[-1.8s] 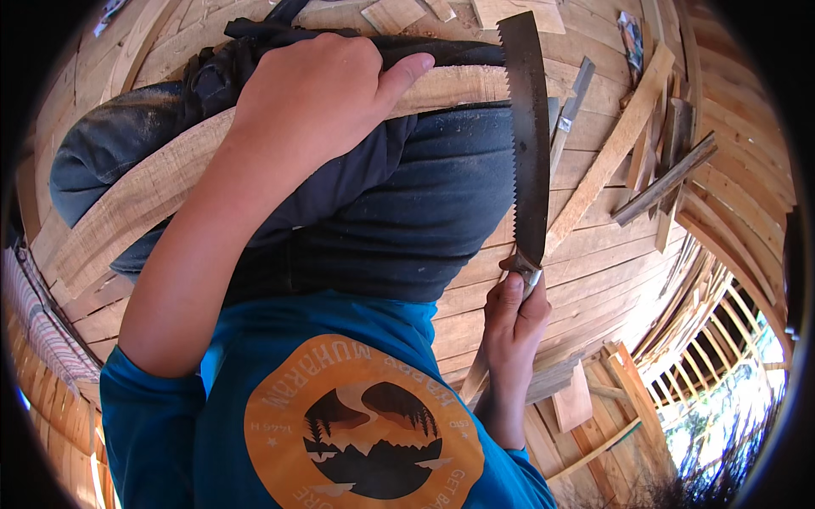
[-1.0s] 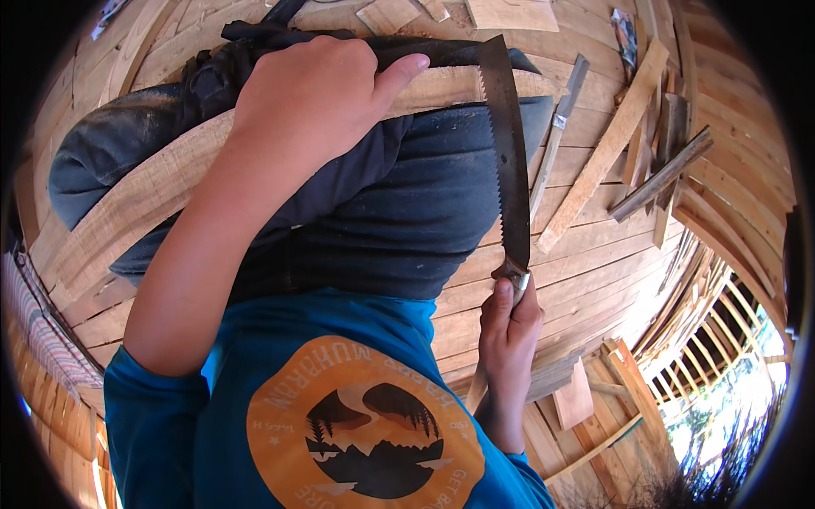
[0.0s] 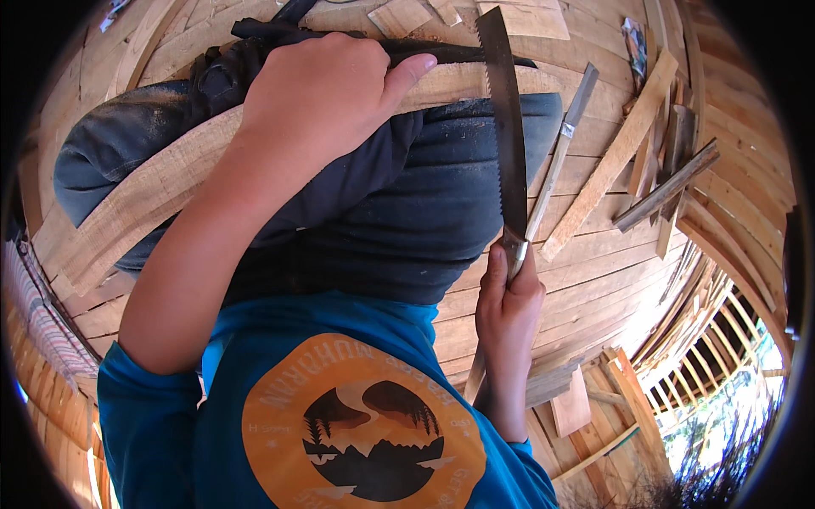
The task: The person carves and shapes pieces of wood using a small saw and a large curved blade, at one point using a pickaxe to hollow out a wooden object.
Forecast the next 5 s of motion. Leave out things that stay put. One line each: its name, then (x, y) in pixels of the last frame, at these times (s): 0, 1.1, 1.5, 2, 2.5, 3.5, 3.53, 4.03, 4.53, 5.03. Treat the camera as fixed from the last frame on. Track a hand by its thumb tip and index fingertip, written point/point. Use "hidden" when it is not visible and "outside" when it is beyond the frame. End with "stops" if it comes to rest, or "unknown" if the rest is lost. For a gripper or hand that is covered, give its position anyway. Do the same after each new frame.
small hand saw: (514, 214) (517, 197) (509, 174) (502, 208) (506, 189) (513, 195) (509, 191) (502, 174) (508, 245) (499, 177)
long curved wood piece: (219, 140) (230, 144) (222, 145) (218, 145) (224, 142) (223, 156) (226, 151) (221, 144) (230, 149) (213, 138)
left hand: (422, 64)/(347, 94) (435, 78)/(352, 111) (433, 71)/(353, 105) (423, 64)/(345, 106) (434, 71)/(353, 100) (430, 73)/(350, 115) (432, 72)/(351, 111) (427, 59)/(347, 100) (433, 69)/(353, 103) (423, 56)/(345, 94)
right hand: (494, 248)/(496, 245) (492, 232)/(499, 222) (487, 212)/(494, 205) (477, 241)/(484, 235) (481, 226)/(489, 220) (492, 233)/(496, 227) (489, 228)/(494, 222) (480, 221)/(488, 214) (482, 266)/(492, 249) (474, 215)/(474, 250)

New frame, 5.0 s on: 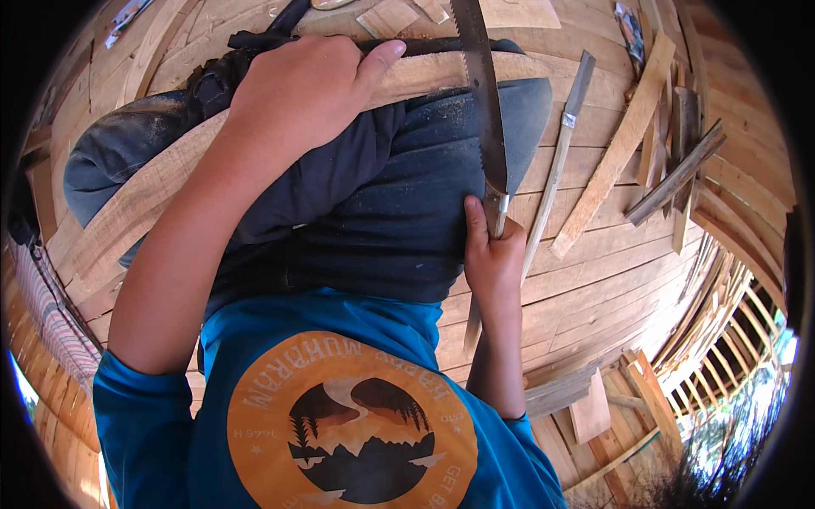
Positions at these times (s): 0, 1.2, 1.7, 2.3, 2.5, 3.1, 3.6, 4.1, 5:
small hand saw: (495, 172) (500, 191) (503, 198) (497, 164) (504, 164) (511, 228) (507, 170) (507, 178) (503, 124)
right hand: (471, 212)/(475, 248) (477, 224)/(474, 243) (477, 217)/(477, 239) (478, 207)/(479, 236) (482, 214)/(484, 242) (482, 251)/(482, 276) (481, 210)/(483, 242) (482, 214)/(484, 250) (482, 171)/(490, 209)

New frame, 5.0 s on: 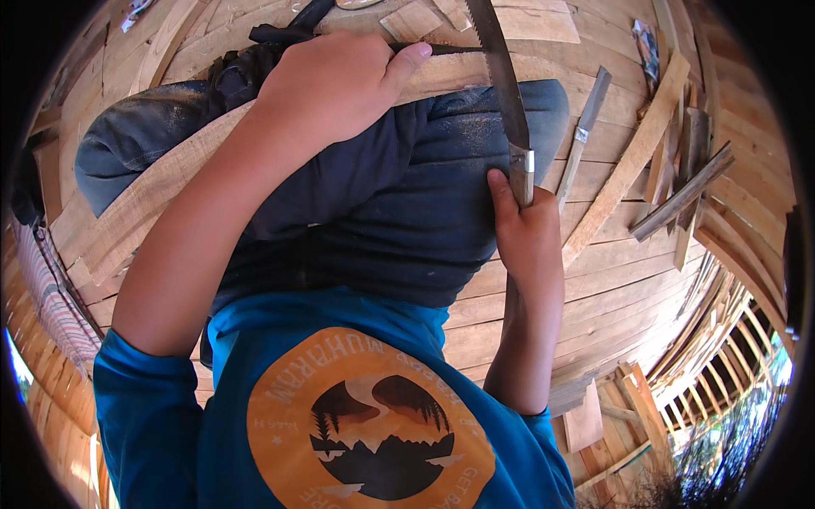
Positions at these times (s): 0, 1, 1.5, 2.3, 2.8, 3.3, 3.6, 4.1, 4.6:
small hand saw: (517, 132) (521, 188) (524, 200) (527, 200) (526, 152) (528, 151) (535, 208) (543, 208) (522, 236)
long curved wood piece: (227, 134) (231, 142) (230, 145) (230, 145) (233, 148) (234, 143) (229, 143) (223, 151) (233, 113)
left hand: (426, 55)/(356, 95) (429, 69)/(357, 107) (430, 71)/(356, 109) (428, 69)/(359, 103) (430, 70)/(361, 103) (430, 67)/(362, 100) (423, 65)/(360, 101) (423, 73)/(368, 104) (451, 79)/(379, 102)
right hand: (494, 178)/(500, 215) (494, 220)/(499, 259) (496, 233)/(498, 270) (500, 231)/(503, 268) (500, 199)/(505, 241) (502, 193)/(506, 236) (504, 240)/(505, 281) (518, 237)/(525, 280) (530, 275)/(489, 305)

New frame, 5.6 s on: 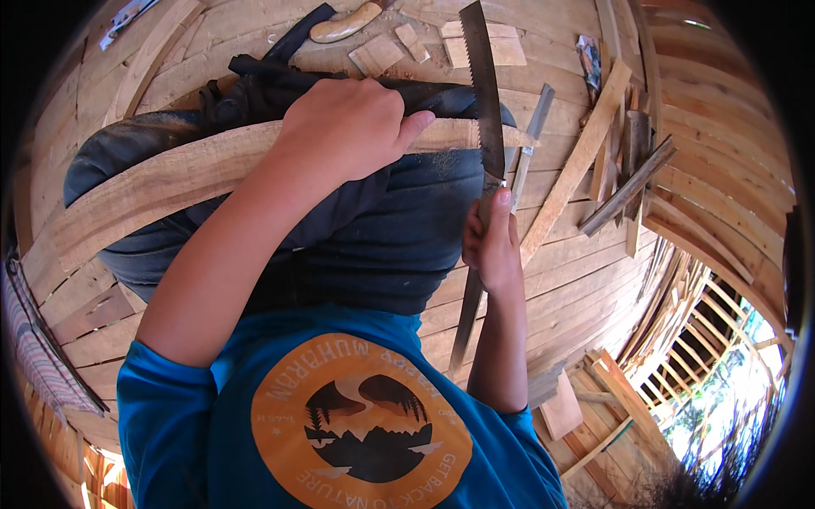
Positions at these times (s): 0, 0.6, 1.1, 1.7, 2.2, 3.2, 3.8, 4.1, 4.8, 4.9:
small hand saw: (493, 163) (484, 168) (480, 212) (479, 204) (486, 220) (484, 244) (485, 207) (487, 173) (486, 203) (488, 198)
long curved wood piece: (255, 153) (251, 146) (259, 159) (252, 145) (261, 138) stops
left hand: (426, 115)/(362, 135) (427, 115)/(360, 128) (426, 124)/(359, 136) (430, 107)/(360, 125) (434, 105)/(369, 117) (431, 89)/(372, 104) (423, 97)/(364, 113) (429, 83)/(369, 98) (426, 103)/(371, 110) (428, 99)/(370, 111)
right hand: (507, 185)/(479, 235) (493, 198)/(467, 244) (485, 232)/(456, 269) (488, 225)/(460, 263) (488, 239)/(461, 279) (489, 260)/(459, 289) (490, 223)/(465, 259) (497, 211)/(471, 248) (494, 227)/(467, 262) (493, 224)/(469, 260)

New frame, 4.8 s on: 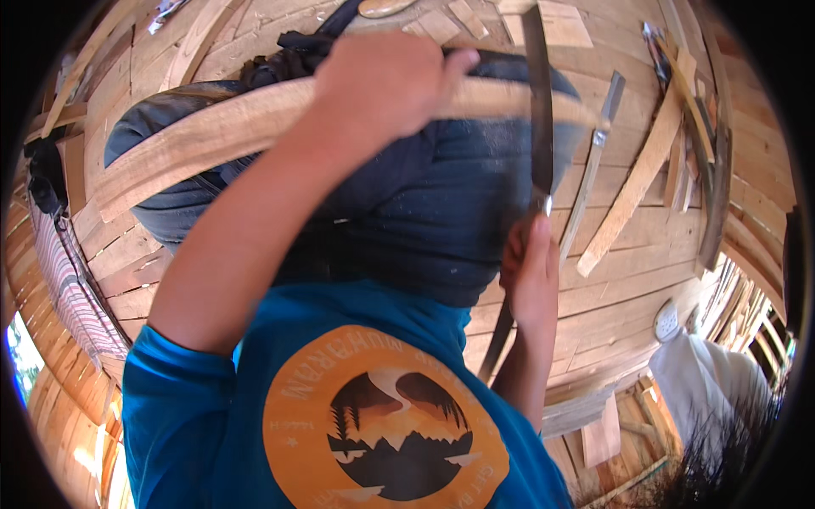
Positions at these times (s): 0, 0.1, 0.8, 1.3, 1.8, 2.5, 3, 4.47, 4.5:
small hand saw: (542, 178) (541, 172) (563, 150) (661, 122) (591, 129) (595, 108) stops
long curved wood piece: (287, 106) (288, 100) (265, 105) outside outside outside outside (265, 5) (265, 5)
hollow bamboo piece: hidden hidden hidden hidden hidden hidden (711, 127) (726, 113) (728, 112)
weathered grey plank: (717, 197) (717, 197) (717, 197) (717, 197) (717, 197) (726, 167) (726, 168) (748, 143) (749, 138)
short yellowish wood stick: (688, 97) (688, 97) (688, 97) (688, 97) (688, 97) (688, 97) (689, 89) outside outside
left hand: (467, 60)/(412, 73) (470, 57)/(411, 74) (451, 39)/(395, 63) outside outside (347, 25)/outside (321, 29)/outside (231, 44)/(217, 21) (230, 44)/(215, 22)
right hand: (552, 209)/(521, 250) (552, 206)/(523, 248) (550, 187)/(521, 231) (624, 142)/(597, 174) (546, 160)/(559, 171) (705, 166)/(686, 168) (699, 143)/(690, 142) (716, 117)/(708, 103) (717, 116)/(708, 101)

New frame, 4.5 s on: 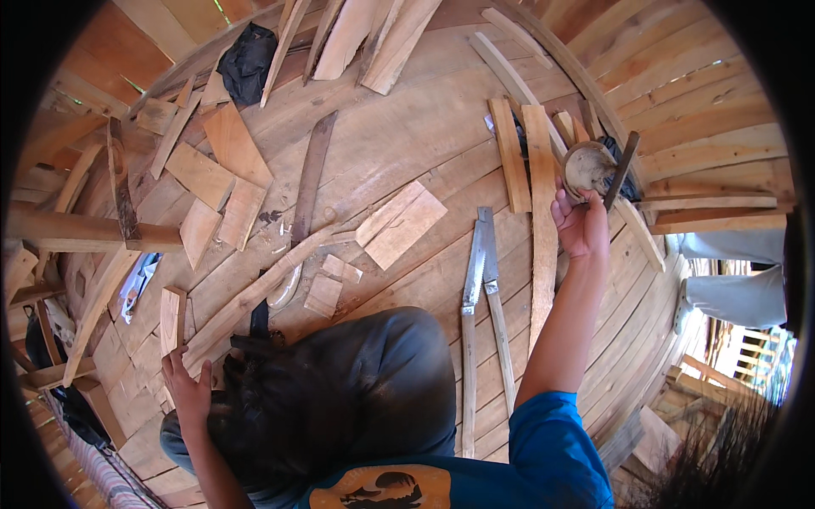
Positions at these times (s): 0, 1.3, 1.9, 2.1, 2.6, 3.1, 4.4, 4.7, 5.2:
machete with wooden handle: (307, 193) (307, 193) (307, 193) (309, 198) (326, 191) (323, 212) (133, 202) (137, 243) (118, 343)
hollow bamboo piece: (588, 169) (110, 406) (74, 359) (71, 361) (77, 362) (95, 337) (119, 342) (114, 356) (120, 480)
weathered grey plank: (621, 171) (518, 210) stops
left hand: (204, 364)/(183, 347) (152, 450)/(95, 352) (105, 410)/(66, 306) (101, 415)/(66, 308) (108, 397)/(75, 333) (104, 349)/(85, 301) (112, 345)/(111, 316) (110, 355)/(112, 326) (119, 486)/(99, 428)
right hand: (579, 188)/(566, 176) (262, 271)/(270, 292) (297, 290)/(313, 281) (299, 280)/(324, 272) (316, 256)/(321, 251) (330, 354)/(340, 352) (246, 437)/(257, 424) (234, 419)/(248, 403) outside

